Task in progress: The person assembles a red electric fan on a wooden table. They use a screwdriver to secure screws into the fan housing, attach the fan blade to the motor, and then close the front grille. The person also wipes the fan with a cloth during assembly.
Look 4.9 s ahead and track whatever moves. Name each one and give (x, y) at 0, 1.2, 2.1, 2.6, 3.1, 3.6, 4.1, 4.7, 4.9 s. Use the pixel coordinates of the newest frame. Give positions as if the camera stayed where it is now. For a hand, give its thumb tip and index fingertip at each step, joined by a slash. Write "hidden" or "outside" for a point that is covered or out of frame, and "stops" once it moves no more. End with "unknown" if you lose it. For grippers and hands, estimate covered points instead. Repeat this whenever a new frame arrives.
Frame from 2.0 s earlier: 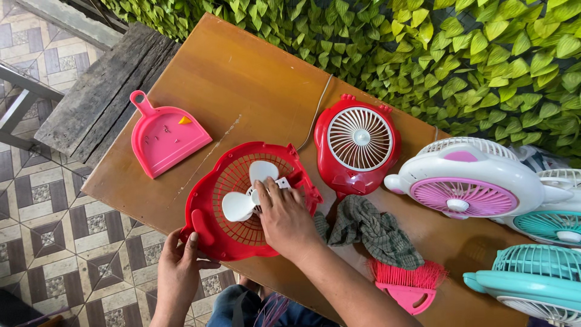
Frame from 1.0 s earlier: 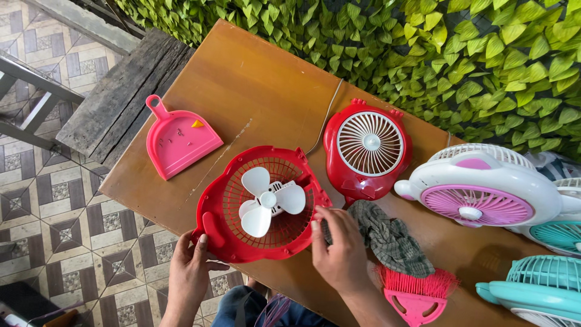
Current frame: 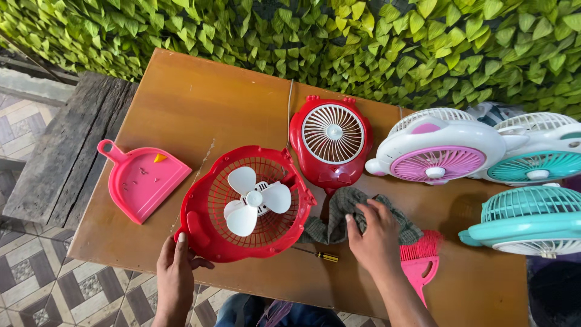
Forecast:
red fan rear housing: (245, 203) (259, 202) (254, 194) (252, 186) stops
white three-blade fan propeller: (254, 198) (266, 195) (264, 190) (263, 183) stops
gray-green checked cloth: (359, 216) (374, 227) (378, 230) (365, 225) (366, 224) (431, 213) (266, 285) (291, 280) (295, 280)
small yellow plastic piece: (160, 158) (160, 158) (160, 158) (160, 158) (165, 162) hidden hidden hidden (280, 264)
left hand: (179, 235)/(195, 234) (183, 238)/(195, 243) (216, 217)/(223, 213) (161, 173)/(155, 159) (165, 168)/(161, 155) (151, 164)/(148, 162) (247, 272)/(253, 264) (278, 285)/(277, 279) (282, 272)/(278, 256)
right hand: (349, 219)/(360, 204) (335, 202)/(359, 187) (313, 181)/(360, 161) (344, 226)/(362, 209) (372, 220)/(384, 209) (488, 232)/(507, 220) (265, 284)/(276, 263) (296, 264)/(292, 254) (299, 258)/(291, 254)

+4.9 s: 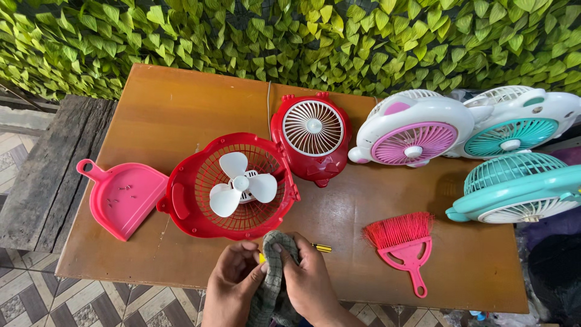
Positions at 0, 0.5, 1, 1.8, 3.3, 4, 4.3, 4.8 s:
red fan rear housing: (231, 186) (231, 186) (231, 186) (231, 186) (231, 186) (204, 166) (201, 161) (201, 161)
white three-blade fan propeller: (241, 183) (241, 183) (241, 183) (241, 183) (241, 183) (214, 162) stops
red front cover with white grille: (310, 136) (310, 136) (310, 136) (310, 136) (310, 136) (307, 144) (301, 164) (300, 181)
gray-green checked cloth: (275, 270) (275, 267) (279, 269) (288, 263) (395, 201) (377, 204) stops
small yellow plastic piece: (261, 258) hidden hidden hidden hidden hidden (204, 243) (205, 255)
left hand: (264, 266)/(259, 251) (259, 257)/(263, 251) (263, 257)/(268, 249) (272, 262)/(273, 246) (227, 237)/(234, 255) (200, 201)/(207, 223) (198, 228)/(214, 234) (215, 270)/(218, 260)
right hand: (277, 248)/(269, 246) (278, 245)/(276, 242) (284, 251)/(280, 241) (285, 247)/(283, 239) (362, 195)/(370, 177) (299, 202)/(308, 172) (278, 224)/(290, 195) (269, 254)/(281, 224)

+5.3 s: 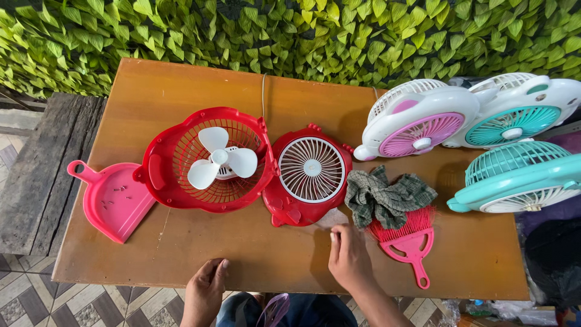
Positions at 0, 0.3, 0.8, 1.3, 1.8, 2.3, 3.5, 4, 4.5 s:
red front cover with white grille: (308, 176) (305, 178) (293, 204) (286, 211) stops
small yellow plastic piece: (217, 265) (217, 270) (219, 266) (249, 255) (258, 255) (263, 251) (256, 231) (257, 229) (259, 227)
yellow and black screwdriver: (308, 225) (300, 215) (279, 249) (285, 245) (283, 247) hidden (249, 236) stops
left hand: (225, 264)/(226, 266) (214, 262)/(224, 268) (214, 259)/(226, 265) (241, 251)/(254, 250) (254, 257)/(258, 249) (258, 257)/(261, 254) (249, 243)/(246, 228) (251, 242)/(250, 223) (250, 244)/(250, 223)
right hand: (333, 235)/(335, 231) (304, 218)/(307, 196) (281, 253)/(290, 228) (270, 249)/(268, 250) (264, 253)/(262, 251) (264, 257)/(267, 246) (260, 236)/(259, 228) (265, 235)/(258, 232) (263, 238)/(260, 220)

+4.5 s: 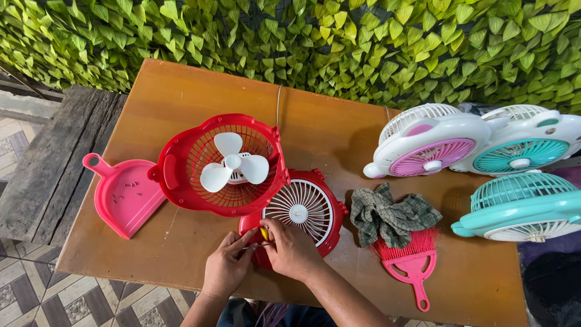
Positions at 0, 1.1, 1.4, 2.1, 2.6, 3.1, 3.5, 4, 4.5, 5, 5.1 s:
red front cover with white grille: (292, 219) (291, 218) (292, 219) (291, 219) (292, 219) (292, 219) (291, 221) (293, 220) (295, 221) (293, 233) (292, 235)
small yellow plastic piece: (264, 233) (261, 237) (260, 237) (262, 238) (263, 232) (263, 236) (262, 238) (263, 238) (266, 236) (264, 251) (263, 253)
yellow and black screwdriver: (259, 245) (255, 251) (255, 252) (255, 250) (255, 248) (253, 242) (252, 242) (253, 246) (301, 247) (347, 249) (348, 254)
left hand: (253, 249)/(255, 228) (255, 247)/(254, 229) (255, 248)/(254, 229) (254, 248)/(255, 229) (253, 249)/(254, 229) (253, 247)/(254, 230) (252, 247)/(255, 230) (252, 248)/(254, 231) (268, 272)/(258, 234) (266, 286)/(259, 249) (268, 295)/(261, 253)
right hand: (267, 245)/(265, 226) (274, 243)/(261, 232) (269, 246)/(263, 233) (270, 247)/(263, 232) (264, 246)/(260, 234) (265, 245)/(265, 234) (264, 243)/(265, 236) (262, 245)/(264, 235) (329, 240)/(338, 227) (331, 258)/(345, 242) (332, 260)/(345, 245)

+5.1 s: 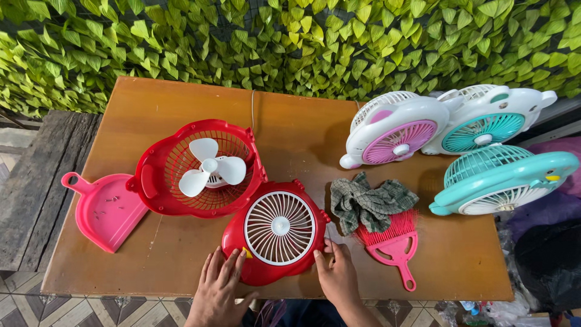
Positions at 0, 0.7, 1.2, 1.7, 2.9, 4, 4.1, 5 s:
red front cover with white grille: (275, 233) (277, 262) (286, 237) (282, 230) (278, 225) stops
small yellow plastic piece: (247, 253) (233, 275) hidden hidden hidden hidden hidden hidden
yellow and black screwdriver: (330, 245) (354, 259) (354, 257) (346, 255) (337, 252) (336, 241) stops
left hand: (255, 293)/(245, 252) (232, 300)/(239, 273) (244, 243)/(251, 254) (234, 248)/(226, 244) (103, 205)/(102, 203) (220, 253)/(217, 245) (236, 248)/(235, 241) (244, 247)/(243, 241)
right hand: (316, 252)/(328, 237) (342, 253)/(338, 249) (340, 249)/(340, 240) (335, 250)/(342, 240) (342, 246)/(336, 246) (335, 246)/(333, 248) (335, 246)/(332, 248) (331, 242)/(328, 247)

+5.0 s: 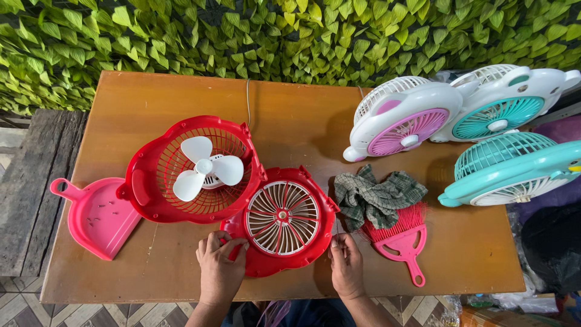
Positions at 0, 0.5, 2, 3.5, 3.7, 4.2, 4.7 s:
yellow and black screwdriver: (340, 236) (346, 232) (281, 256) hidden hidden hidden hidden
left hand: (245, 249)/(243, 242) (228, 249)/(208, 238) (240, 253)/(239, 259) (240, 254)/(241, 252) (240, 254)/(242, 252) (241, 255)/(242, 256) (241, 255)/(242, 257)
right hand: (334, 240)/(331, 246) (344, 236)/(344, 232) (272, 258)/(278, 252) (255, 251)/(252, 225) (242, 257)/(237, 227) (250, 259)/(246, 233) (265, 265)/(261, 229)

